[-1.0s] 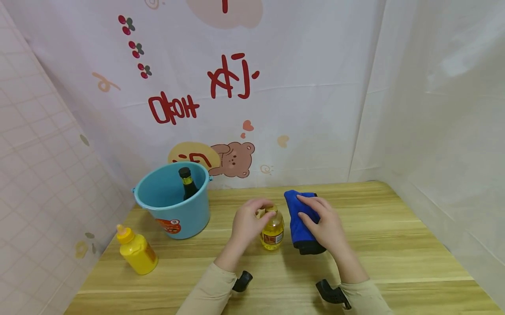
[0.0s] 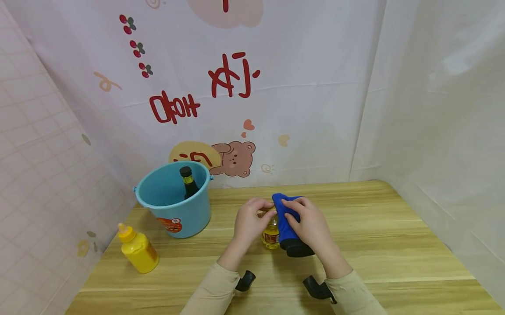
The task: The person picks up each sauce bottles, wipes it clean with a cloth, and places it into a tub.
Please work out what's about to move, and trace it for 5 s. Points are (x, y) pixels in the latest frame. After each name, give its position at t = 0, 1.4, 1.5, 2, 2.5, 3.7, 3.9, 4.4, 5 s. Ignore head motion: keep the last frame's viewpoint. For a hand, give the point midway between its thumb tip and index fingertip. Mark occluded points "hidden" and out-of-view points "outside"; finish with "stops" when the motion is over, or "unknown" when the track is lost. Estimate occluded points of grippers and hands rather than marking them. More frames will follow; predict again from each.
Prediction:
folded blue and black cloth: (291, 226) (297, 238) (297, 239) (298, 244) (303, 239) (291, 226) (291, 227) (293, 229) (295, 230)
right hand: (285, 209) (290, 223) (290, 224) (290, 231) (294, 223) (282, 212) (282, 213) (284, 217) (286, 217)

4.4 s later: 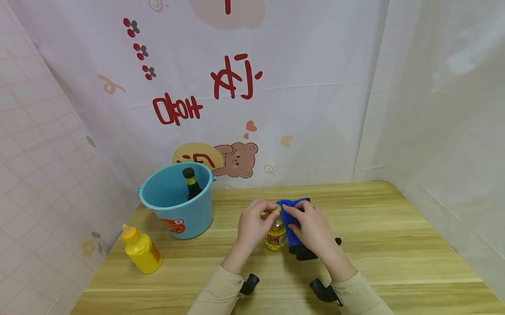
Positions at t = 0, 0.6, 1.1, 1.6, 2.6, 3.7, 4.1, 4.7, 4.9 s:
folded blue and black cloth: (296, 230) (297, 231) (298, 234) (298, 244) (298, 246) (312, 234) (308, 230) (296, 221) (295, 222)
right hand: (287, 218) (289, 218) (290, 220) (290, 228) (290, 232) (306, 216) (302, 213) (290, 205) (288, 206)

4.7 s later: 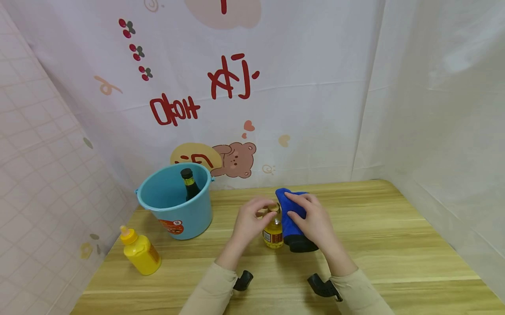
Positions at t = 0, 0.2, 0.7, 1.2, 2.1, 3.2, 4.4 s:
folded blue and black cloth: (294, 220) (294, 222) (292, 225) (295, 230) (298, 241) (306, 236) (295, 231)
right hand: (288, 205) (287, 206) (285, 209) (287, 214) (290, 226) (299, 220) (287, 216)

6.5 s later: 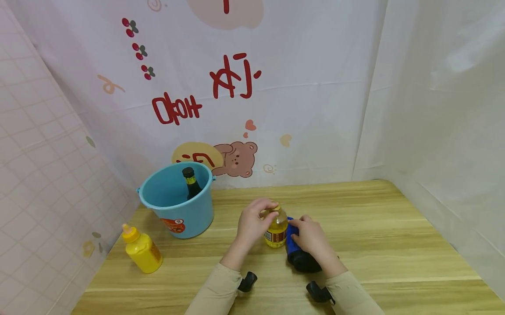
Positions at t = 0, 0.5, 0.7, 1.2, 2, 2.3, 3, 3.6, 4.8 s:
folded blue and black cloth: (299, 245) (300, 245) (302, 244) (306, 233) (309, 229) (312, 226) (307, 223) (301, 220) (298, 227)
right hand: (292, 231) (293, 232) (294, 230) (300, 216) (304, 212) (306, 210) (303, 206) (296, 204) (290, 214)

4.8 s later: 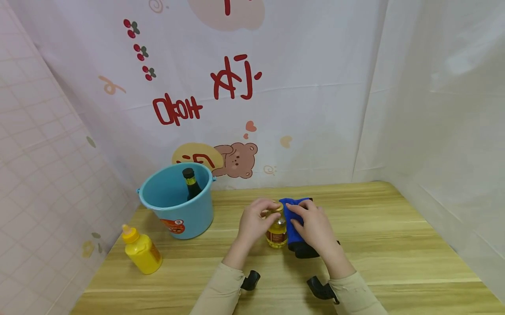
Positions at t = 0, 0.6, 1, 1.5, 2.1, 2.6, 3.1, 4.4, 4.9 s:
folded blue and black cloth: (298, 228) (299, 231) (301, 237) (301, 246) (307, 230) (297, 224) (296, 227) (300, 232) (301, 240)
right hand: (290, 214) (293, 215) (294, 222) (294, 231) (300, 213) (290, 206) (289, 210) (293, 216) (294, 225)

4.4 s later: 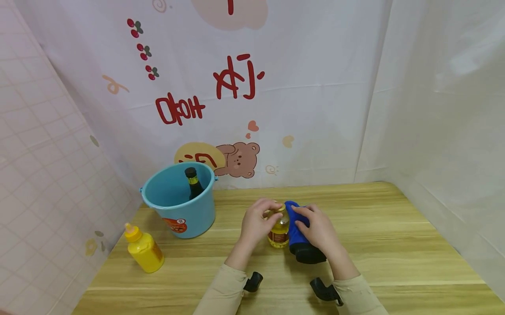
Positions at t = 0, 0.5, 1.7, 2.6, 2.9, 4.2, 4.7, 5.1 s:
folded blue and black cloth: (301, 233) (303, 241) (313, 237) (320, 232) (321, 232) (299, 223) (297, 225) (299, 227)
right hand: (295, 216) (296, 225) (306, 220) (315, 216) (316, 215) (293, 206) (290, 208) (290, 213)

